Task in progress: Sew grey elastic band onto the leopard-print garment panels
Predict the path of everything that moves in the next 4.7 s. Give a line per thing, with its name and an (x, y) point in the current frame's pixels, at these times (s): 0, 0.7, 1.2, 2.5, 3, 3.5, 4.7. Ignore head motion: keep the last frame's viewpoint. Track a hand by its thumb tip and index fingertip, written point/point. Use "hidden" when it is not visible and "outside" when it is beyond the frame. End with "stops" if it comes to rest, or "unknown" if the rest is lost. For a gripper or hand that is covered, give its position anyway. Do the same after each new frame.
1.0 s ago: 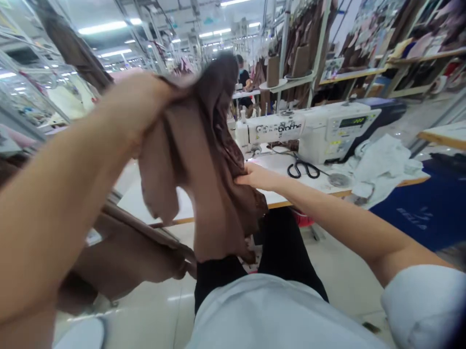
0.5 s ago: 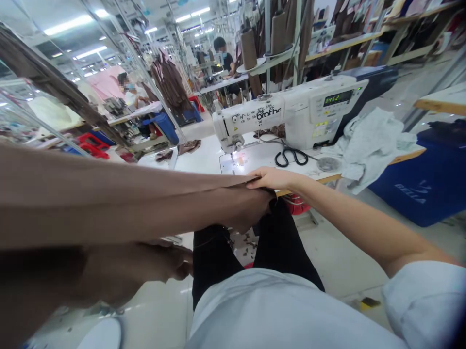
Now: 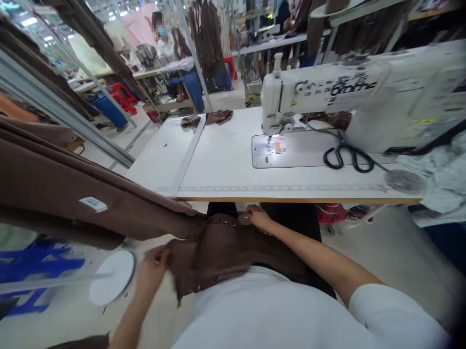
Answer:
leopard-print garment panel: (215, 254) (217, 252) (189, 166) (237, 188) (237, 183) stops
leopard-print garment panel: (226, 225) (223, 236) stops
left hand: (181, 247)/(183, 247) (208, 240)/(207, 244) (178, 204)/(188, 192) (259, 170)/(253, 154) unknown
right hand: (240, 216)/(241, 216) (230, 247)/(240, 239) (239, 103)/(227, 100) unknown

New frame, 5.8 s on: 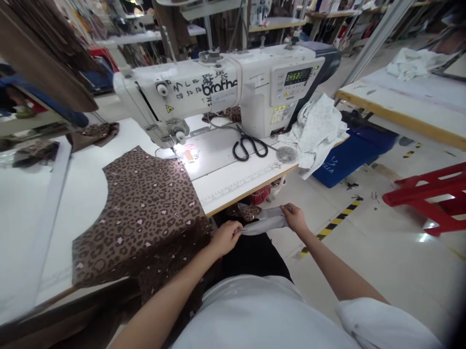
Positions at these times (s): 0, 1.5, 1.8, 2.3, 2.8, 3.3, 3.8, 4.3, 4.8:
leopard-print garment panel: (146, 228) (146, 228) (146, 228) (143, 232) (146, 223) (145, 224) (142, 220) (140, 215) (138, 218)
grey elastic band: (265, 222) (181, 243) (193, 227) (192, 222) (192, 215) (191, 213) (190, 208) stops
left hand: (238, 233)/(241, 228) (165, 164)/(168, 166) (170, 167)/(172, 170) (172, 172)/(174, 174) (173, 168)/(172, 172) (177, 175)/(182, 175) (178, 175)/(181, 166) (177, 173)/(180, 164) (179, 181)/(182, 169)
right hand: (280, 205)/(282, 210) (191, 255)/(199, 257) (200, 243)/(207, 247) (204, 253)/(209, 259) (204, 243)/(216, 249) (201, 242)/(206, 251) (201, 236)/(207, 245) stops

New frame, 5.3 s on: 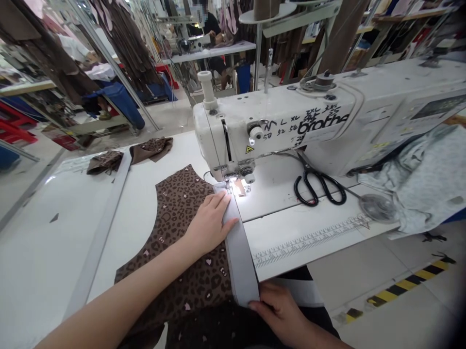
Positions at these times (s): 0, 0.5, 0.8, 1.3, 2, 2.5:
grey elastic band: (241, 258) (241, 261) (241, 259) (242, 260) (247, 265) (248, 269)
left hand: (236, 219)/(234, 198) (238, 223)/(235, 203) (238, 221)/(234, 201) (237, 220)/(234, 200) (248, 251)/(243, 228) (243, 246)/(240, 225)
right hand: (252, 302)/(261, 318) (251, 305)/(261, 321) (251, 303)/(259, 318) (253, 303)/(262, 319) (268, 314)/(269, 327) (269, 321)/(276, 336)

